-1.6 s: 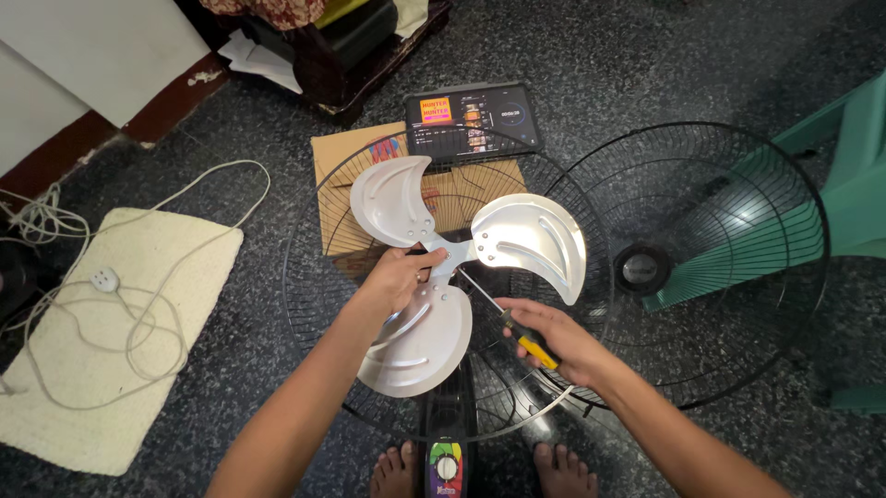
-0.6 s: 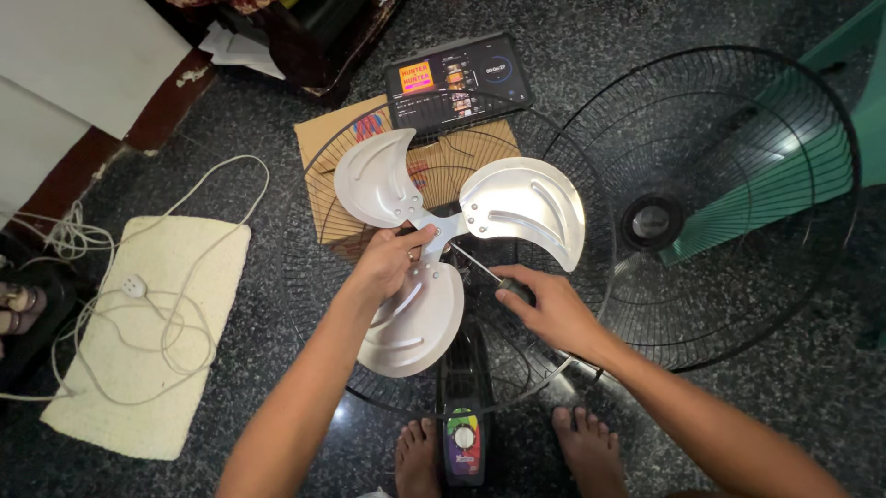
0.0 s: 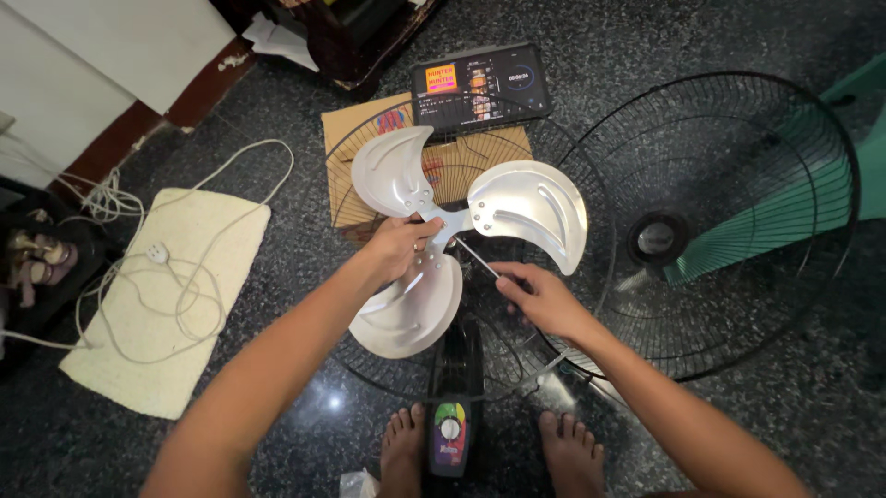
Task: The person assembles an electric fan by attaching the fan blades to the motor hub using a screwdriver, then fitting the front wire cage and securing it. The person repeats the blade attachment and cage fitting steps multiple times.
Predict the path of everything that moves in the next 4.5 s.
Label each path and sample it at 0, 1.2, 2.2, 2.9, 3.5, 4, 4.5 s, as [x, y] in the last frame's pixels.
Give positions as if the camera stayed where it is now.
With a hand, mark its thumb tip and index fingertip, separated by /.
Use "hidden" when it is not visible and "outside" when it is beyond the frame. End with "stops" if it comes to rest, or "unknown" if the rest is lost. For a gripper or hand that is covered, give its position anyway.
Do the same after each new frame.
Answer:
yellow and black screwdriver: [508, 284] [485, 273] [471, 273] [467, 269] [464, 273] [462, 274] [462, 280]
right hand: [499, 285]/[489, 270] [499, 275]/[496, 265] [496, 272]/[495, 279] [487, 283]/[503, 267] [487, 281]/[487, 261] [487, 269]/[484, 264] [493, 267]/[481, 263]

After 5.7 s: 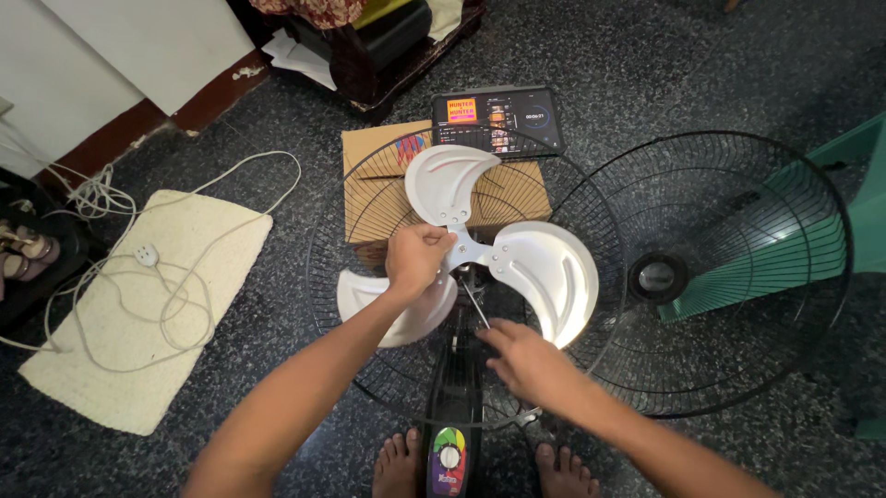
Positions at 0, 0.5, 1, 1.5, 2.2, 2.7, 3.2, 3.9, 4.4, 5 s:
yellow and black screwdriver: [491, 333] [503, 371] stops
black wire front fan cage: [674, 275] [674, 275] [674, 275] [674, 275] [674, 275] [674, 275] [674, 275] [678, 282] [701, 253] [581, 238]
left hand: [452, 238]/[445, 238] [468, 256]/[474, 232] [448, 285]/[452, 260] [477, 274]/[468, 231] [464, 285]/[453, 249] [487, 271]/[453, 227] [510, 281]/[488, 225] [752, 401]/[731, 310] [765, 305]/[763, 266] [421, 191]/[457, 164]
right hand: [491, 364]/[481, 330] [523, 328]/[520, 311] [521, 339]/[518, 323] [515, 342]/[512, 330] [527, 342]/[522, 330] [577, 296]/[586, 264] [663, 283]/[673, 258] [803, 287]/[852, 246] [797, 250]/[813, 210] [763, 228]/[761, 208]

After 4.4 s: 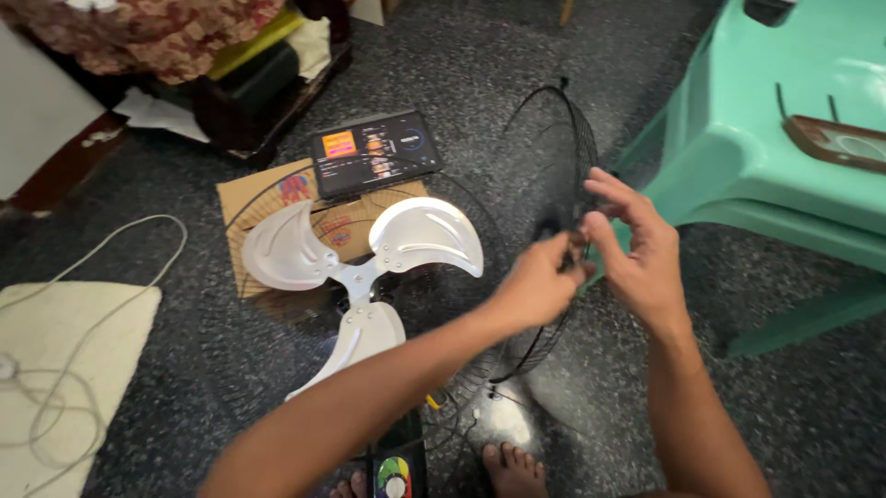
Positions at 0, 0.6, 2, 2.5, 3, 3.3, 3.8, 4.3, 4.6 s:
black wire front fan cage: [552, 235] [453, 246] [351, 284] stops
left hand: [594, 267]/[588, 236] [267, 240]/[304, 206] [210, 367]/[199, 375] [212, 367]/[187, 360] [209, 369]/[196, 361] [190, 350]/[199, 361] [210, 298]/[173, 327] [235, 269]/[179, 278] [236, 273]/[182, 280]
right hand: [591, 219]/[593, 186] [585, 204]/[585, 188] [457, 216]/[474, 196] [454, 215]/[473, 197] [458, 217]/[472, 198] [461, 219]/[482, 203] [463, 227]/[484, 213] [471, 213]/[477, 206] [466, 216]/[476, 196]

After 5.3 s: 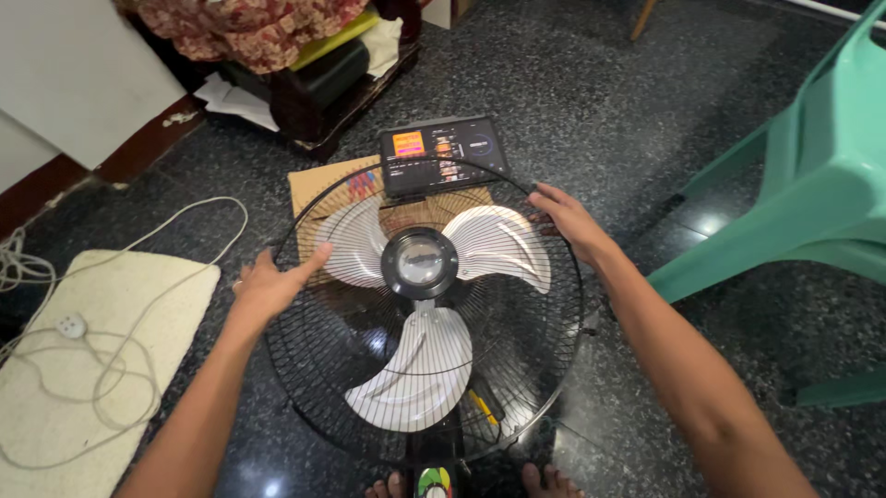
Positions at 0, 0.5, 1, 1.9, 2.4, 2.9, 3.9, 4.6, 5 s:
left hand: [329, 256]/[261, 254] [375, 236]/[331, 170] [539, 241]/[516, 184] [539, 240]/[514, 189] [525, 463]/[565, 363] [515, 460]/[567, 388] [533, 468]/[511, 378] outside [471, 482]/[484, 465]
right hand: [533, 198]/[536, 187] [536, 203]/[536, 188] [538, 205]/[533, 190] [552, 205]/[533, 203] [608, 324]/[575, 302] [611, 328]/[573, 300] [598, 325]/[578, 312] [551, 390]/[540, 409] [504, 484]/[452, 412]

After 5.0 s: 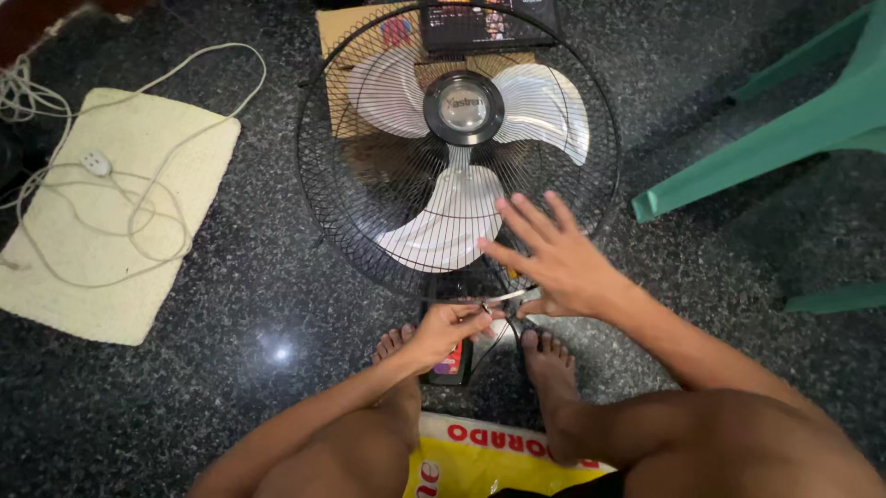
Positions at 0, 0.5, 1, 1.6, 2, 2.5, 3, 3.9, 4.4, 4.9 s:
black wire front fan cage: [461, 131] [455, 137] [455, 132] [422, 113] [402, 113] [395, 116] [406, 114] [420, 107] [421, 102] [428, 104]
left hand: [485, 318]/[497, 308] [488, 313]/[493, 309] [494, 309]/[498, 310] [335, 250]/[351, 249] [288, 215]/[320, 191] [291, 225]/[335, 197] [301, 235]/[318, 206] [251, 58]/[261, 51] [263, 70]/[282, 74] [290, 64]/[266, 62]
right hand: [521, 313]/[485, 240] [511, 305]/[472, 252] [505, 304]/[471, 260] [449, 279]/[408, 221] [351, 258]/[312, 170] [341, 262]/[305, 181] [343, 261]/[306, 185] [281, 114]/[278, 31] [280, 116]/[279, 33] [283, 106]/[285, 35]

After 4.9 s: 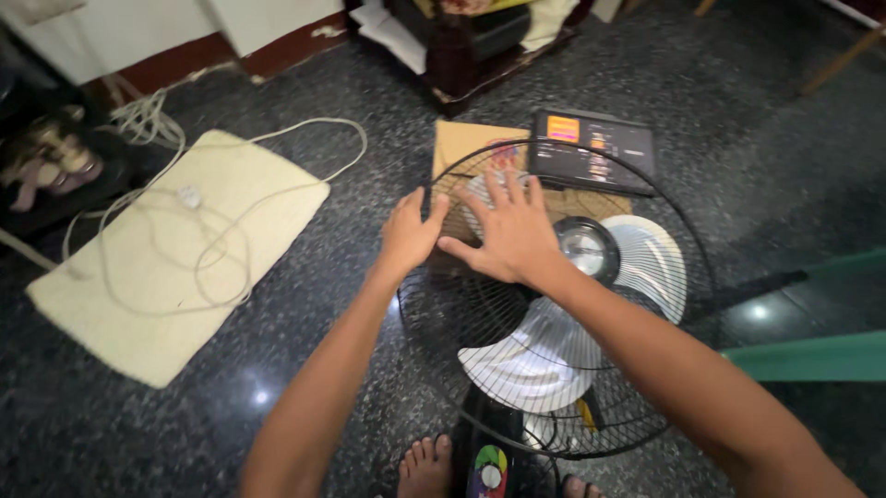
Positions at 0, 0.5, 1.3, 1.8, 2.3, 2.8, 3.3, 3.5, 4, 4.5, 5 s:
black wire front fan cage: [572, 273] [588, 290] [571, 298] [566, 297] [602, 300] [596, 300] [599, 307] [592, 308] [582, 305] stops
left hand: [444, 197]/[418, 185] [575, 234]/[574, 194] [711, 283]/[696, 224] [713, 283]/[696, 224] [713, 283]/[698, 224] [711, 326]/[719, 301] outside/[764, 394] outside/[766, 402] [714, 489]/[768, 416] outside [561, 485]/[583, 492]
right hand: [444, 244]/[462, 185] [594, 220]/[581, 197] [691, 224]/[677, 232] [692, 226]/[682, 230] [717, 231]/[699, 230] [734, 372]/[729, 344] [717, 407]/[710, 388] [717, 409]/[713, 394] [723, 419]/[723, 415] [662, 465]/[663, 445] [612, 473]/[602, 430]

